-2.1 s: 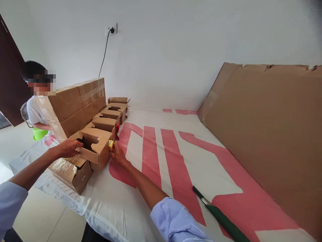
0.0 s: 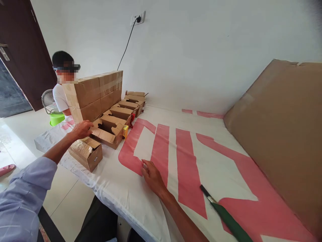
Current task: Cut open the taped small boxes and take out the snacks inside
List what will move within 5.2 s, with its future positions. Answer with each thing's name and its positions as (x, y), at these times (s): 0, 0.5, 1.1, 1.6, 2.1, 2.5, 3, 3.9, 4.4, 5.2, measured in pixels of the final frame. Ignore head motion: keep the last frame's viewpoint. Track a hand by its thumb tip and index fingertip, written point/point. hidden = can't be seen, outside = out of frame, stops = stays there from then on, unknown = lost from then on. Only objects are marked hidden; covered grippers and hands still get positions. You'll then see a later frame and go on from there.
taped small cardboard box: (86, 152) (95, 158) (129, 175) (131, 177) (132, 178) (131, 178) (131, 177) (131, 176) (131, 176) (128, 185)
green-handled knife: (225, 215) (225, 215) (225, 215) (229, 209) (155, 171) (149, 165) (148, 166) (187, 178) (241, 227) outside
left hand: (90, 132)/(93, 128) (81, 150)/(79, 147) (106, 159)/(107, 162) (107, 166)/(111, 160) (109, 170)/(117, 160) (110, 169)/(117, 161) (108, 167)/(115, 160) (110, 167)/(115, 158) (113, 172)/(116, 155) (115, 184)/(112, 157)
right hand: (142, 167)/(139, 160) (139, 184)/(136, 176) (193, 209)/(193, 202) (230, 219)/(234, 228) (155, 176)/(152, 182) (149, 166)/(152, 177) (151, 164)/(159, 178) (190, 176)/(198, 191) (242, 236)/(250, 239) (145, 186)/(154, 172)

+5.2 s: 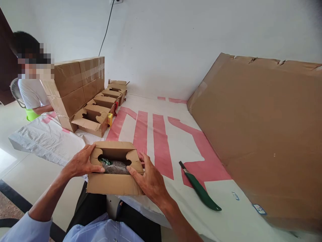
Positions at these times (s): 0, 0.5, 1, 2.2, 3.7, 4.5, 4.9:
taped small cardboard box: (115, 168) (115, 168) (115, 167) (115, 172) (115, 177) stops
green and clear snack bag: (114, 166) (114, 166) (114, 166) (113, 152) (112, 148) (122, 109) (117, 118)
left hand: (103, 169)/(99, 145) (88, 153)/(94, 143) (86, 160)/(93, 149) (104, 175)/(96, 141) (106, 138)/(109, 128) (120, 127)/(118, 114) (114, 132)/(115, 125)
right hand: (129, 166)/(136, 153) (146, 156)/(142, 149) (139, 158)/(132, 154) (125, 130)/(129, 138) (129, 146)/(126, 137) (127, 121)/(123, 115) (126, 123)/(122, 119)

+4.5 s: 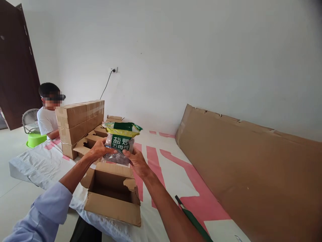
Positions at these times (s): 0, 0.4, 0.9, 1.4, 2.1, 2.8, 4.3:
taped small cardboard box: (113, 191) (113, 191) (113, 191) (113, 191) (113, 191) (113, 191) (79, 195)
green and clear snack bag: (120, 143) (116, 149) (117, 153) (117, 154) (118, 155) (124, 156) (92, 164)
left hand: (118, 156)/(117, 146) (114, 161)/(115, 155) (114, 164)/(114, 156) (114, 163)/(114, 157) (114, 165)/(114, 158) (117, 167)/(115, 159) (62, 216)/(68, 213)
right hand: (123, 152)/(121, 147) (123, 154)/(121, 150) (123, 158)/(121, 154) (123, 159)/(121, 155) (122, 162)/(120, 156) (127, 165)/(126, 160) (101, 170)/(102, 168)

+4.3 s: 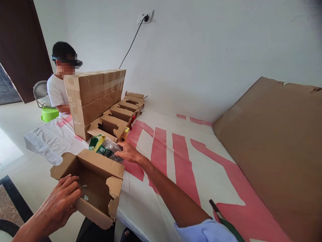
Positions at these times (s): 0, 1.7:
taped small cardboard box: (92, 185) (112, 182)
green and clear snack bag: (106, 148) (106, 139)
left hand: (74, 202)/(81, 201) (104, 146)/(96, 135)
right hand: (116, 154)/(117, 153) (114, 149)/(114, 147)

